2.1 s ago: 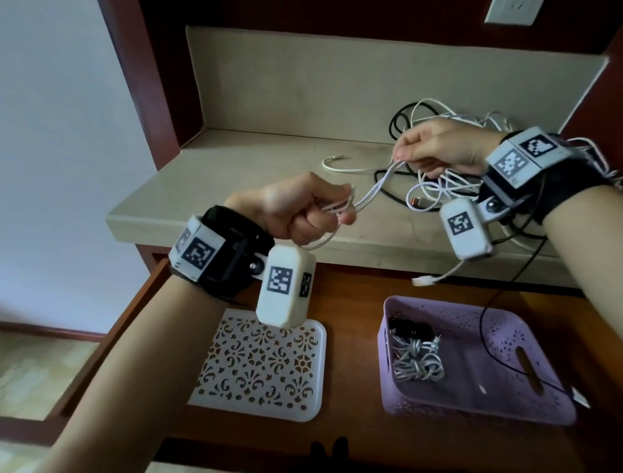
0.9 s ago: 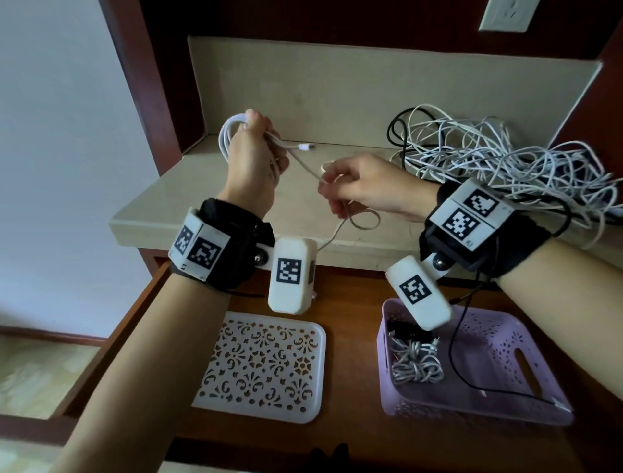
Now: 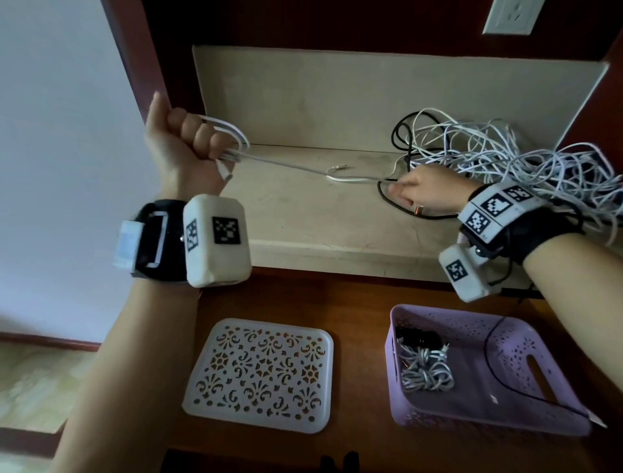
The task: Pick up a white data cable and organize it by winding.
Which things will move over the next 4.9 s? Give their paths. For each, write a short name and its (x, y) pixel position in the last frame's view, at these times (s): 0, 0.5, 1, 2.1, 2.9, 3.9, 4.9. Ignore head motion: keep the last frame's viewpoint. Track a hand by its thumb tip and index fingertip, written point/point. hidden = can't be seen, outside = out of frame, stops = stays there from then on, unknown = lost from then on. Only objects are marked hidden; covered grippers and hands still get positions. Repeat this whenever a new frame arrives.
white data cable: (237, 151) (300, 181) (284, 184) (316, 167) (329, 186) (350, 167) (362, 166)
left hand: (163, 96)/(172, 139) (266, 110)/(261, 156) (214, 97)/(223, 145) (299, 123)/(336, 165) (304, 128)/(366, 185) (386, 193)/(364, 188) (374, 197)/(369, 197)
right hand: (388, 187)/(407, 205) (367, 168)/(341, 173) (322, 219)/(324, 232) (319, 167)/(333, 178) (335, 191)/(338, 186) (349, 167)/(356, 175) (379, 164)/(381, 156)

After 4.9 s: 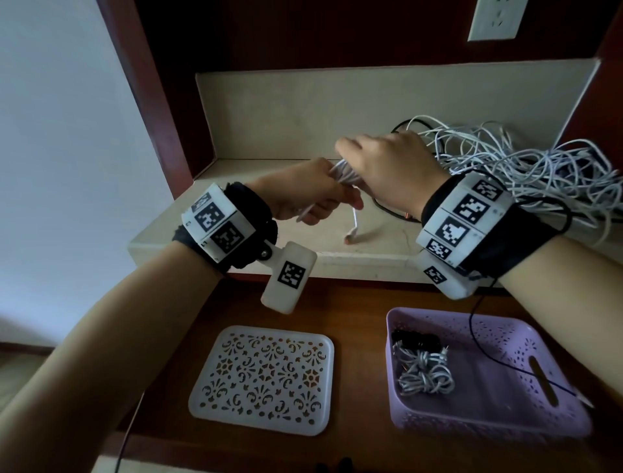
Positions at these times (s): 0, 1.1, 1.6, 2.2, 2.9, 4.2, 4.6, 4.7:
white data cable: (343, 176) (349, 174) (335, 150) (318, 161) (307, 138) (349, 189) (327, 127) (325, 136)
left hand: (354, 204)/(350, 204) (356, 163)/(349, 192) (320, 153)/(315, 170) (310, 170)/(306, 184) (291, 146)/(297, 165) (340, 177)/(326, 184) (312, 124)/(298, 140) (308, 130)/(296, 142)
right hand: (360, 173)/(360, 166) (364, 163)/(375, 170) (350, 148)/(345, 150) (343, 162)/(337, 178) (354, 168)/(350, 179) (336, 142)/(339, 145) (316, 175)/(321, 192) (322, 172)/(334, 182)

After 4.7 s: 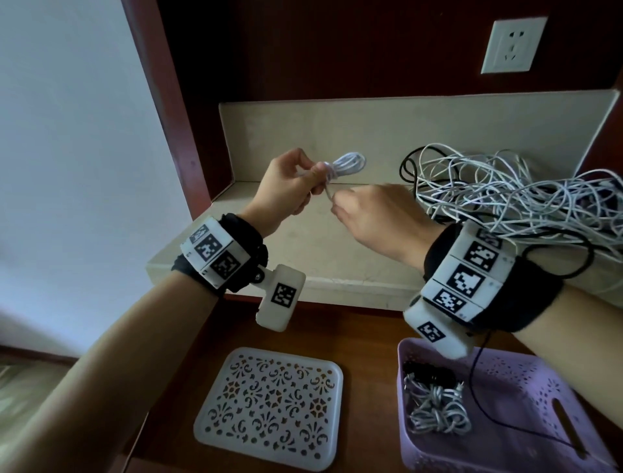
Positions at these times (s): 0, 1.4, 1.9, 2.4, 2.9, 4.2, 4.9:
white data cable: (338, 168) (349, 170) (349, 226) (350, 239) (350, 246) (361, 245) (368, 264)
left hand: (322, 162)/(309, 174) (337, 173)/(346, 181) (349, 230)/(344, 233) (346, 240)/(355, 245) (348, 246)/(367, 247) (357, 246)/(369, 234) (361, 261)/(372, 238)
right hand: (334, 202)/(346, 212) (343, 190)/(341, 194) (365, 233)/(370, 229) (361, 246)/(363, 238) (369, 228)/(368, 227) (368, 243)/(382, 230) (371, 249)/(389, 230)

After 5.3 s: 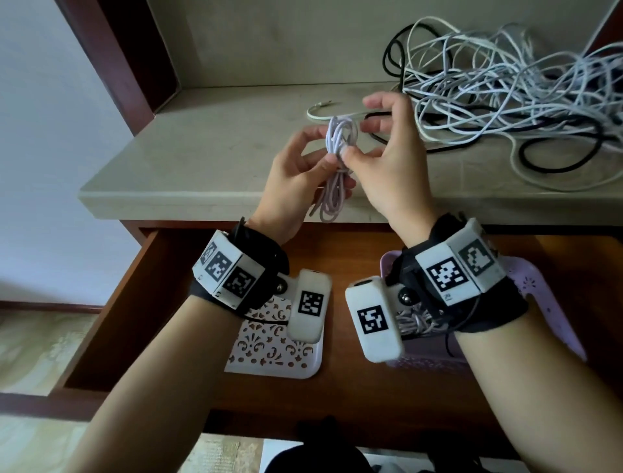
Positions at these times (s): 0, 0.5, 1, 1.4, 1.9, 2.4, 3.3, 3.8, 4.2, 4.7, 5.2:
white data cable: (337, 166) (344, 177) (342, 179) (339, 168) (348, 173) (428, 212) (442, 278) (435, 301) stops
left hand: (336, 154)/(336, 138) (340, 168)/(344, 154) (337, 165)/(344, 157) (346, 156)/(344, 129) (350, 160)/(349, 153) (416, 216)/(423, 227) (423, 273)/(414, 279) (415, 285)/(423, 285) (407, 297)/(425, 301) (412, 300)/(419, 302) (433, 233)/(442, 243)
right hand: (343, 146)/(363, 101) (347, 152)/(352, 123) (333, 151)/(341, 143) (352, 135)/(351, 131) (366, 120)/(361, 138) (436, 178)/(443, 182) (454, 283)/(447, 270) (448, 307)/(449, 307) (441, 302)/(453, 307) (447, 298)/(434, 297) (450, 236)/(442, 244)

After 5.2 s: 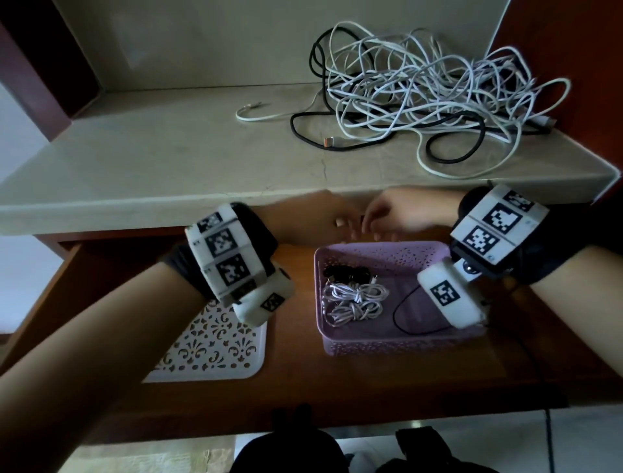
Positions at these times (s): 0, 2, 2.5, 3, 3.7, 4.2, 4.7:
white data cable: hidden hidden (349, 22) outside (236, 3) outside outside
left hand: (349, 225)/(360, 233) outside (334, 9)/(334, 28) outside outside outside unknown
right hand: (369, 226)/(363, 235) (369, 59)/(357, 61) (374, 83)/(367, 84) (386, 29)/(370, 18) (373, 21)/(362, 14) (407, 55)/outside outside

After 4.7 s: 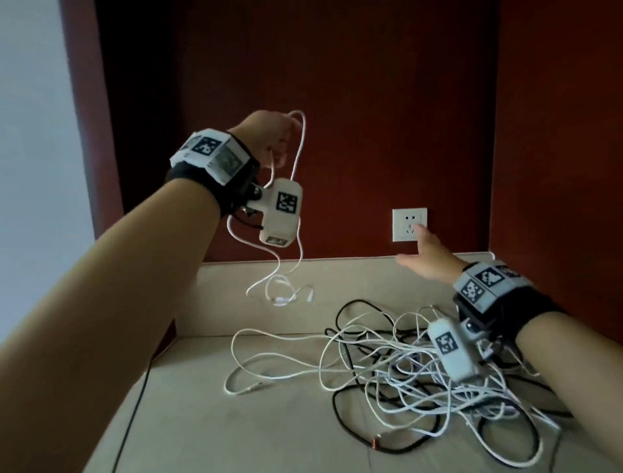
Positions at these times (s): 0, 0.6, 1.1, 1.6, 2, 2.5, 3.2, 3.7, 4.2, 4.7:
white data cable: (296, 171) (249, 198) (202, 226) (186, 252) (280, 318) (257, 319) (291, 314) (287, 315) (197, 308) (238, 266)
left hand: (289, 125)/(299, 126) (200, 167)/(208, 174) unknown
right hand: (395, 257)/(412, 223) (286, 249)/(288, 264) (345, 282)/(357, 296) (377, 297)/(372, 303) (304, 285)/(298, 284) (319, 289)/(314, 291) (308, 282)/(301, 294) (309, 280)/(304, 289) (362, 320)/(368, 321) (302, 300)/(323, 259)

